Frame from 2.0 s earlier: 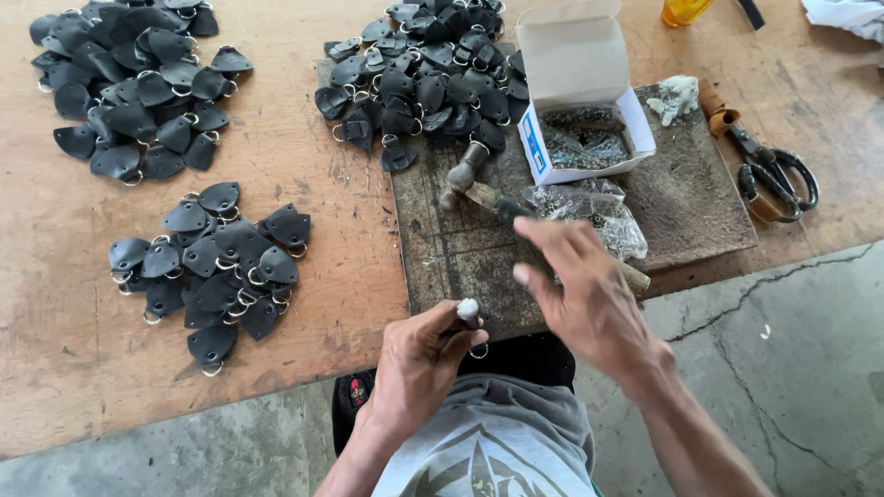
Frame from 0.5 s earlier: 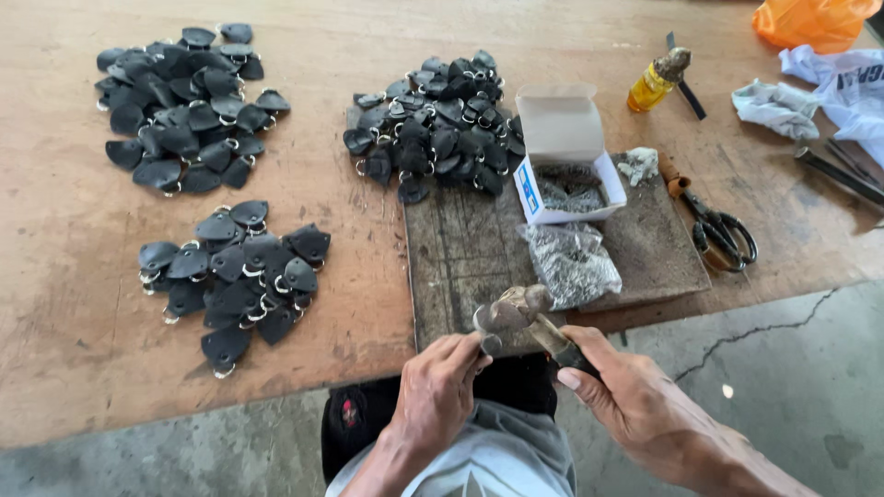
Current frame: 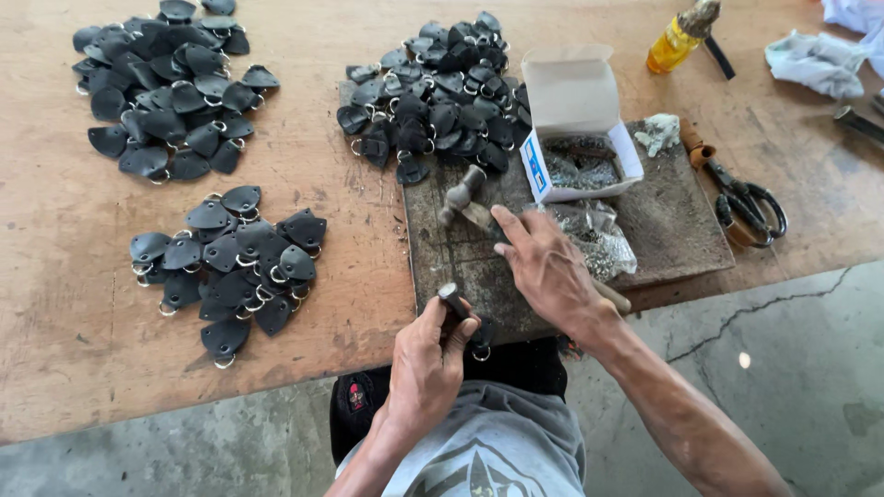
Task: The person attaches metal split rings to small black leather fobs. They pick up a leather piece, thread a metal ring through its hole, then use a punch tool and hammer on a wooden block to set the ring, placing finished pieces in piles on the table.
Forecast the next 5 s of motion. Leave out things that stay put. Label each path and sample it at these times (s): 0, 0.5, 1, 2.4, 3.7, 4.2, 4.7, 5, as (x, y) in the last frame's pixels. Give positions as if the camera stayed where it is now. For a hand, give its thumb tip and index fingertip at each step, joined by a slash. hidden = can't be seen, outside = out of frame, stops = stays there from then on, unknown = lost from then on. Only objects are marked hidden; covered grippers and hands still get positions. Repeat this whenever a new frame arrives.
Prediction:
steel punch rod: (457, 305) (455, 265) (470, 272) (438, 220) stops
black leather fob with metal ring: (479, 340) (478, 333) (500, 327) (307, 241) stops
black leather fob with metal ring: hidden hidden hidden hidden (480, 201) (487, 221) (496, 215) (538, 235)
left hand: (474, 319)/(463, 311) (465, 280)/(455, 268) (464, 291)/(460, 265) (394, 257)/(373, 229) (469, 193)/(479, 182) (476, 221)/(477, 214) (491, 211)/(494, 193) (526, 237)/(517, 235)
right hand: (498, 243)/(498, 202) (480, 351)/(486, 318) (512, 339)/(515, 334) (496, 203)/(489, 196) (508, 212)/(504, 198) (496, 224)/(510, 183) (501, 238)/(513, 190) (561, 234)/(567, 214)

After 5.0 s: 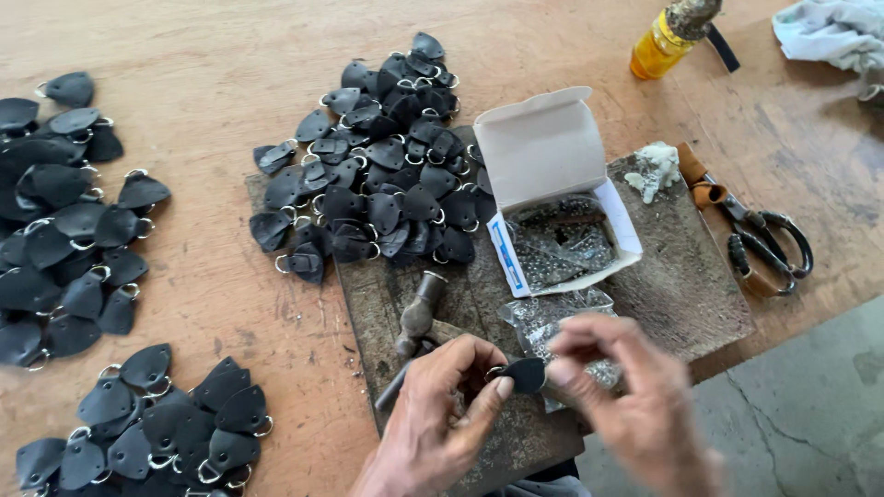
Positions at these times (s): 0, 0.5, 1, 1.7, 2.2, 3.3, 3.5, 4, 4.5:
black leather fob with metal ring: (524, 374) (524, 341) (519, 331) (508, 322) (508, 323) (503, 335) (497, 330) (496, 328) (502, 345)
left hand: (509, 382)/(497, 373) (507, 356)/(512, 349) (501, 344)/(506, 339) (491, 340)/(496, 332) (493, 341)/(496, 333) (495, 360)/(491, 342) (485, 353)/(485, 335) (487, 359)/(493, 340) (500, 373)/(499, 353)
right hand: (552, 367)/(557, 337) (575, 341)/(575, 333) (584, 342)/(591, 338) (566, 245)/(560, 241) (573, 238)/(578, 236) (571, 317)/(569, 310) (526, 357)/(526, 345) (502, 354)/(504, 343) (505, 357)/(513, 332)

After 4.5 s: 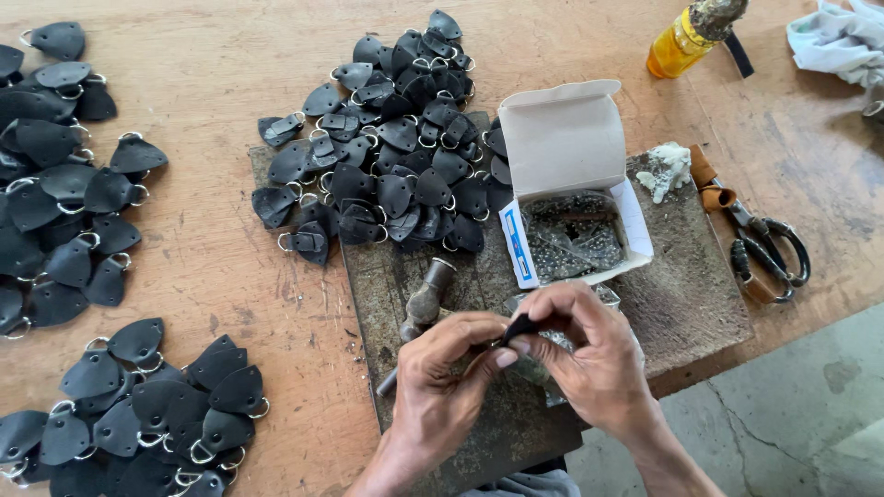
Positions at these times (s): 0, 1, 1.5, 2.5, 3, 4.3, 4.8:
ball-peen hammer with wooden handle: (521, 359) (521, 359) (521, 359) (521, 359) (521, 359) (645, 460) (537, 358)
steel punch rod: (394, 376) (415, 351) (388, 401) (437, 439) (449, 442) (475, 462) (429, 439)
black leather fob with metal ring: (518, 329) (509, 393) (457, 463) outside outside stops
left hand: (515, 356)/(514, 336) (420, 392)/(404, 352) (409, 439)/(407, 424) (454, 486)/(446, 473) (461, 488)/(450, 480) outside/(470, 478) (443, 478)/(438, 467)
right hand: (517, 342)/(528, 317) (520, 397)/(512, 366) (485, 456)/(477, 431) outside (494, 454)/(490, 432) outside (492, 377)/(492, 326)

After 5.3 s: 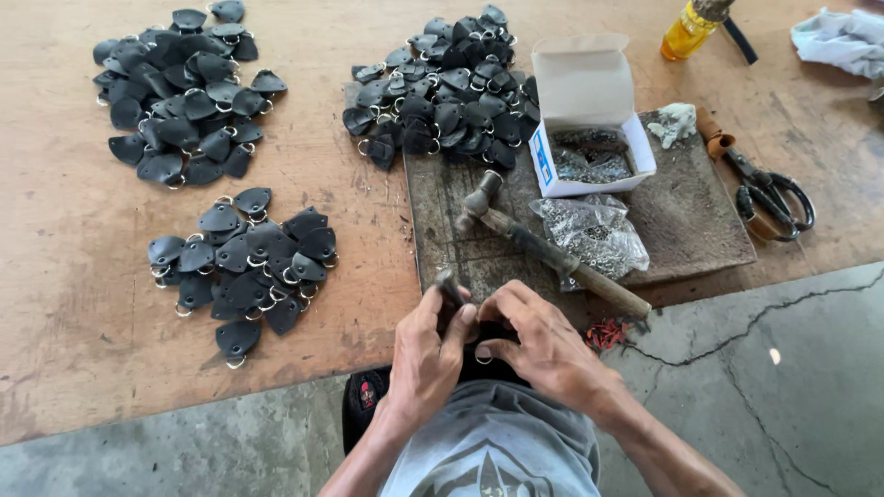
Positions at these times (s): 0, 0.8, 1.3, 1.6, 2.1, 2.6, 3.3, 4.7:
steel punch rod: (452, 293) (487, 263) (488, 267) (488, 267) (488, 267) (488, 267) (488, 267) hidden
black leather fob with metal ring: (490, 338) (483, 294) (320, 247) stops
pile of black leather fobs: (185, 97) (185, 97) (185, 97) (185, 97) (185, 97) (185, 97) (186, 47) (272, 45)
left hand: (469, 308)/(462, 300) (483, 276)/(477, 262) (476, 294)/(476, 269) (372, 241)/(352, 201) (343, 221)/(295, 191) (221, 201)/(124, 135) (281, 142)/(205, 74) (479, 194)/(477, 174)
right hand: (482, 351)/(487, 319) (493, 306)/(500, 296) (369, 243)/(347, 210) (398, 251)/(382, 234) (417, 248)/(404, 230) (255, 169)/(225, 127) (303, 132)/(249, 107) (609, 257)/(607, 247)

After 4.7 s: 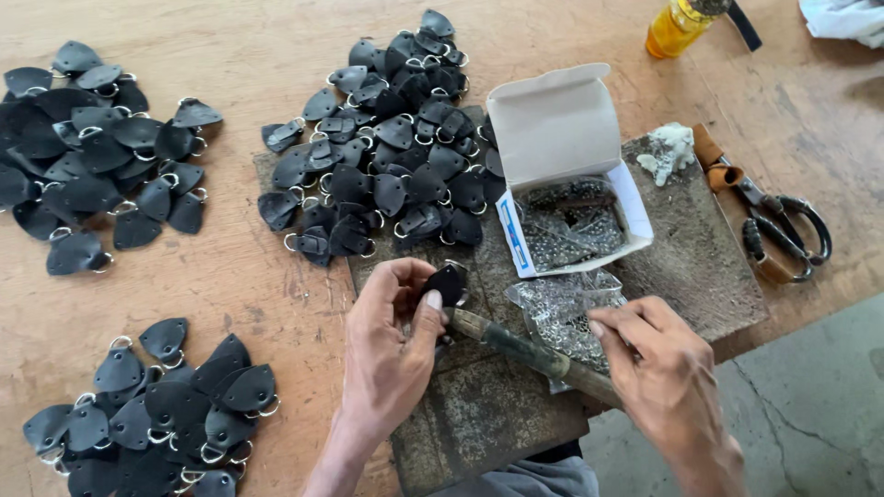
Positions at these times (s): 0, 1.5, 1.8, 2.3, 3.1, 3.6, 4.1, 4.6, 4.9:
black leather fob with metal ring: (443, 287) (500, 343) (507, 350) (506, 373) (500, 355) (534, 325) (534, 278) (518, 291) (520, 270)
left hand: (436, 293)/(430, 269) (487, 353)/(483, 331) (487, 360)/(487, 340) (480, 367)/(497, 358) (492, 362)/(497, 339) (521, 329)/(512, 329) (519, 288)/(517, 283) (501, 298)/(503, 292) (502, 281)/(503, 280)
right hand: (597, 331)/(594, 317) (590, 333)/(590, 323) (586, 331)/(591, 323) (531, 363)/(522, 345) (506, 399)/(507, 337) (575, 252)/(578, 245) (564, 233)/(562, 232) (563, 228)/(564, 228) (565, 224)/(566, 222)

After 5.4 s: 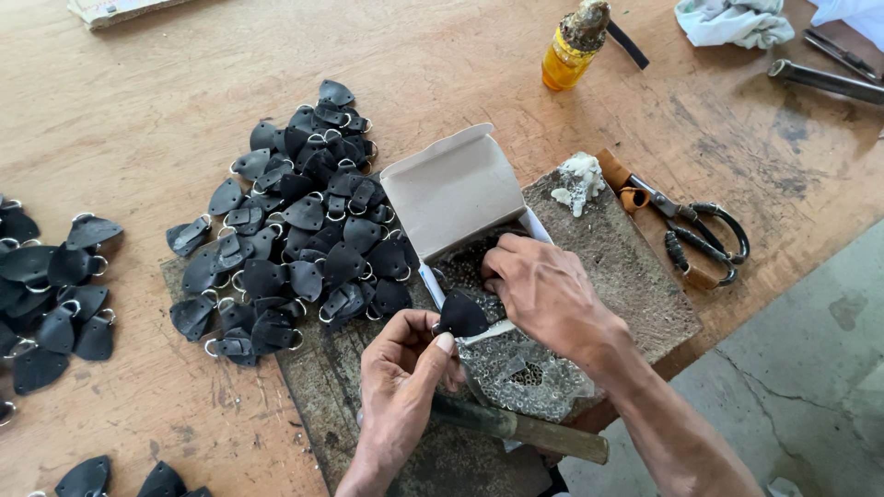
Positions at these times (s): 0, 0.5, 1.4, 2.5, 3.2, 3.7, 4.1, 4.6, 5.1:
steel punch rod: hidden hidden hidden (376, 452) (376, 452) (376, 452) (376, 452) (387, 437) outside
black leather fob with metal ring: (461, 315) (462, 311) (473, 334) (508, 381) (615, 424) (586, 398) (547, 367) (527, 375) (448, 496)
left hand: (446, 335)/(446, 331) (448, 333)/(448, 328) (452, 347)/(452, 342) (500, 420)/(501, 397) (592, 451)/(585, 422) (560, 413)/(553, 389) (530, 388)/(520, 368) (395, 464)/(377, 417) outside/(365, 495)
right hand: (500, 274)/(500, 273) (501, 272)/(504, 274) (503, 330)/(495, 324) (512, 420)/(509, 414) (594, 437)/(611, 398) (575, 427)/(565, 385) (542, 387)/(532, 349) (530, 388)/(517, 357) (447, 487)/(428, 472)

